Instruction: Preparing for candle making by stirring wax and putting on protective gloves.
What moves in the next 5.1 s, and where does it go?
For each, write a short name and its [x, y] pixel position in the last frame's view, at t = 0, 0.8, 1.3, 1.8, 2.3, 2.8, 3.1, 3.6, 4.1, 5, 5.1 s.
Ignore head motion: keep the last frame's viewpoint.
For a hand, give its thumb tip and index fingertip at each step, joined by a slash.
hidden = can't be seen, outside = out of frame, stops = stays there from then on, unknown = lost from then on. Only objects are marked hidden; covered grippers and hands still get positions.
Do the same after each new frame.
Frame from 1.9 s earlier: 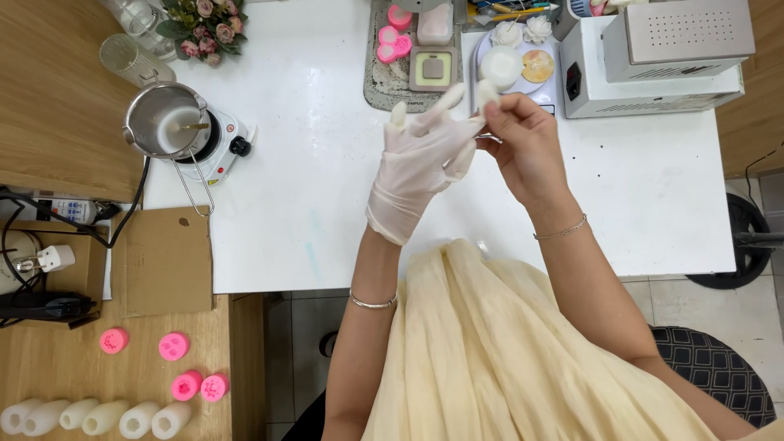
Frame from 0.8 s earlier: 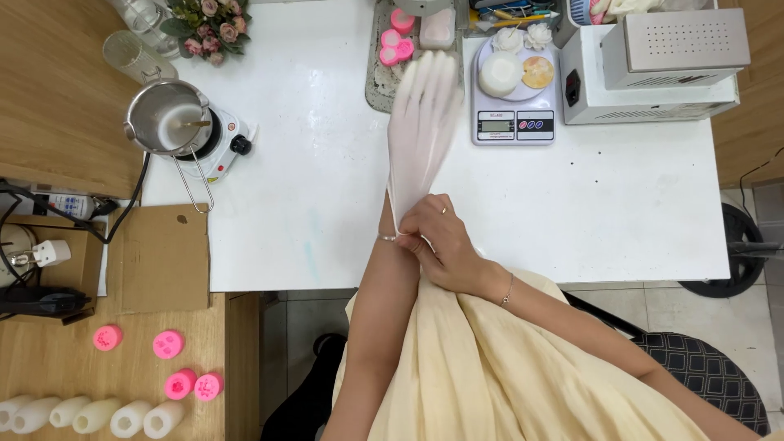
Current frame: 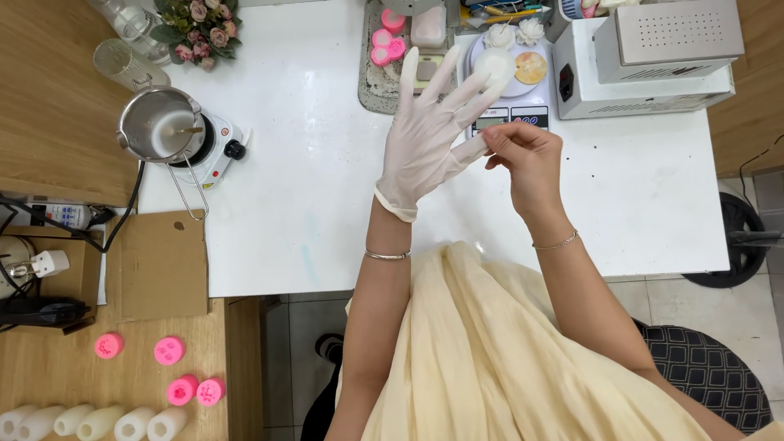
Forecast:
white latex glove: [425, 141] [486, 180] [521, 94] [486, 112] [434, 172] [422, 173] [419, 154] [405, 173] [405, 143] [450, 174] [443, 176]
left hand: [500, 135]/[505, 74] [466, 178]/[491, 153] [484, 182]/[484, 142] [465, 154]/[460, 152] [419, 155]/[418, 156] [435, 181]/[442, 183] [415, 163]/[425, 169] [409, 170]/[419, 173] [386, 126]/[417, 124] [451, 154]/[476, 145] [445, 154]/[472, 154]
right hand: [490, 131]/[485, 135] [566, 47]/[557, 86] [562, 2]/[554, 46] [510, 11]/[513, 18] [448, 164]/[449, 163] [430, 175]/[433, 175] [431, 189]/[439, 193] [429, 187]/[432, 193] [401, 191]/[405, 190] [493, 134]/[504, 126] [455, 181]/[464, 160]

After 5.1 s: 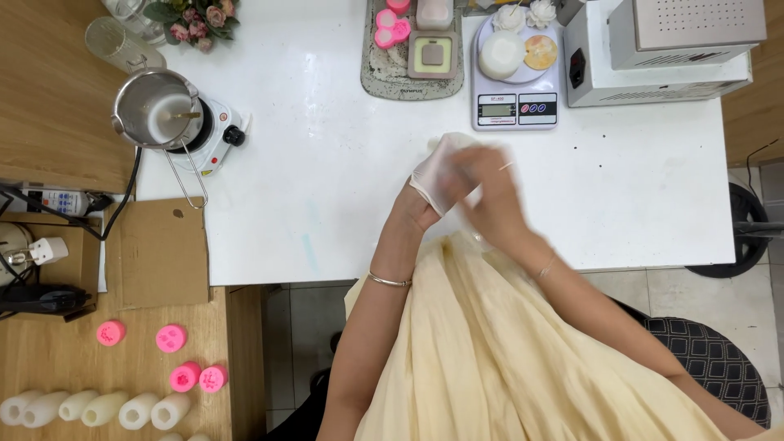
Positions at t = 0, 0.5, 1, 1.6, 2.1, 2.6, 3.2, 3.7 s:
white latex glove: [441, 169] [428, 182] [422, 192] [441, 182] [430, 182] [428, 178] [407, 186] [400, 144]
left hand: [444, 147]/[471, 146] [416, 166]/[440, 170] [406, 159]/[445, 168] [444, 154]/[467, 161] [439, 176]/[433, 155] [422, 118]/[480, 132] [361, 125]/[434, 103] [388, 100]/[403, 75]
right hand: [454, 175]/[464, 154] [427, 204]/[427, 211] [398, 238]/[403, 240] [405, 226]/[408, 228] [406, 227]/[412, 233] [485, 145]/[499, 130] [539, 89]/[533, 97] [403, 206]/[406, 188]

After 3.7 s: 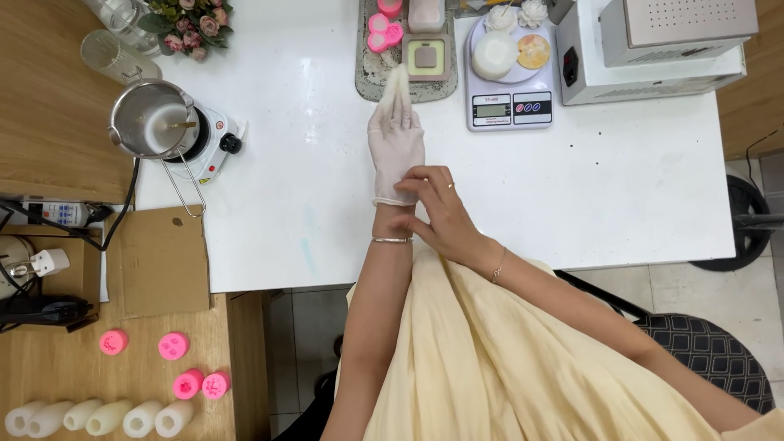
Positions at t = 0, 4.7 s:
white latex glove: [396, 145] outside
left hand: [383, 101]/[398, 75] outside

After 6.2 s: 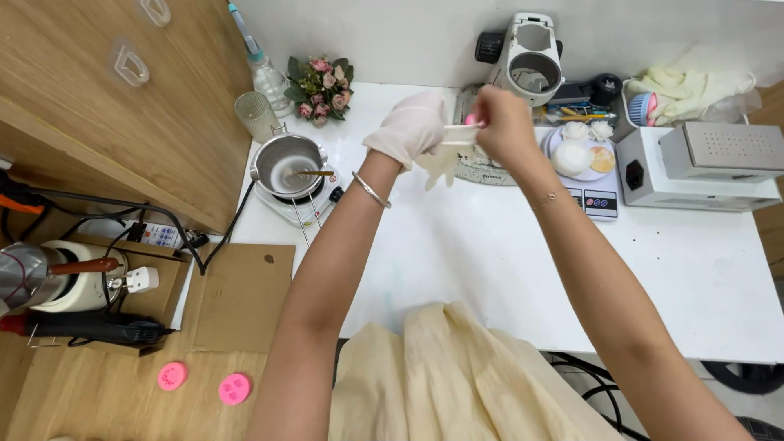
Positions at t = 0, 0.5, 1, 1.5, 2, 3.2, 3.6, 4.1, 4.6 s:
white latex glove: [408, 127] [421, 138] [433, 136] [444, 233] [445, 262] [407, 234] [408, 237] [388, 237] [429, 277]
white latex glove: [443, 153] [444, 167] [481, 143] [450, 192] [478, 189] [482, 222] [479, 233] [492, 221] [473, 227]
left hand: [434, 137]/[437, 134] [446, 129]/[443, 117] [487, 125]/[471, 118] [475, 200]/[475, 206] [482, 251]/[471, 249] [471, 216]/[477, 220] [471, 229]/[477, 232] [434, 198]/[435, 203] [480, 252]/[469, 245]
right hand: [484, 130]/[479, 118] [450, 155]/[447, 151] [483, 142]/[472, 140] [473, 191]/[468, 190] [481, 185]/[474, 187] [447, 213]/[443, 171] [457, 240]/[463, 200] [508, 219]/[501, 216] [482, 232]/[466, 217]

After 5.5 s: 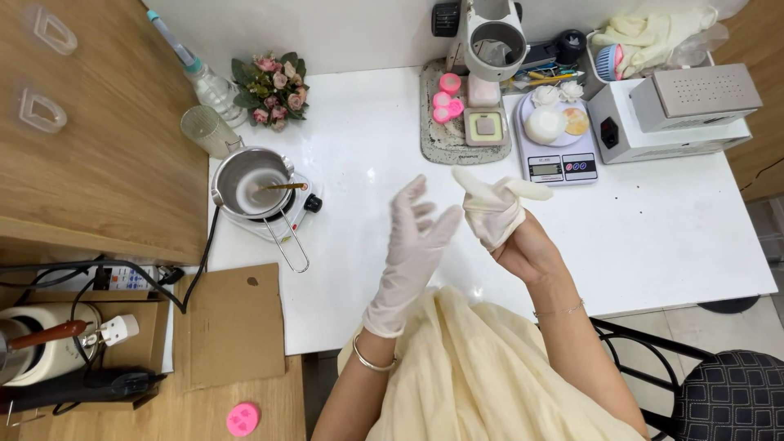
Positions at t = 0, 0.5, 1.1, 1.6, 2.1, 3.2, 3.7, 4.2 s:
white latex glove: [409, 257] [402, 249] [392, 246] [450, 284] [429, 287] [449, 296] [420, 239] [422, 239]
white latex glove: [494, 208] [504, 215] [483, 227] [482, 231] [478, 238] [527, 211] [503, 235] [495, 244]
left hand: [454, 214]/[430, 186] [444, 193]/[444, 194] [426, 196]/[422, 185] [492, 258]/[483, 246] [469, 252]/[462, 245] [518, 267]/[512, 234] [465, 188]/[467, 181] [497, 199]/[486, 162]
right hand: [501, 195]/[478, 189] [499, 212]/[491, 192] [485, 234]/[470, 228] [482, 235]/[473, 230] [480, 235]/[471, 239] [546, 202]/[511, 182] [513, 226]/[483, 202] [499, 239]/[475, 218]

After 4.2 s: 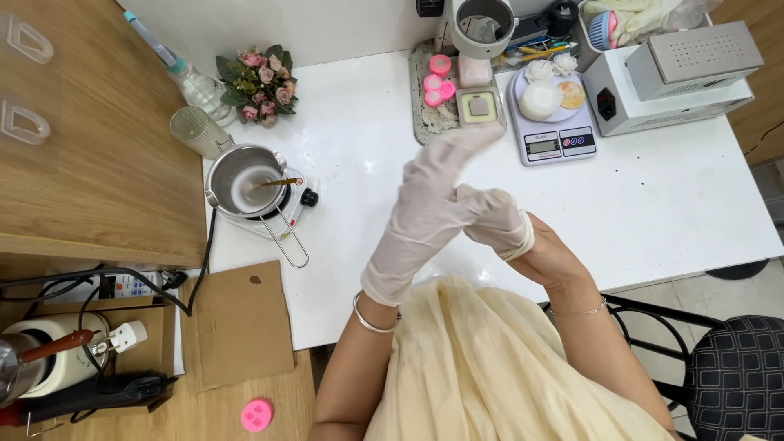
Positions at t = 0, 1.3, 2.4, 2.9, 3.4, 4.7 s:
white latex glove: [421, 220] [414, 227] [465, 267] [412, 236] [400, 231] [368, 237]
white latex glove: [496, 220] [478, 173] [468, 174] [499, 200] [508, 200] [512, 182]
left hand: [495, 174]/[482, 136] [461, 182]/[429, 160] [509, 236]/[499, 231] [466, 182]/[463, 179] [476, 206]/[476, 211] [409, 174]/[409, 173]
right hand: [500, 216]/[475, 196] [490, 177]/[478, 161] [442, 174]/[439, 165] [445, 200]/[427, 156] [465, 217]/[471, 138] [467, 172]/[462, 157]

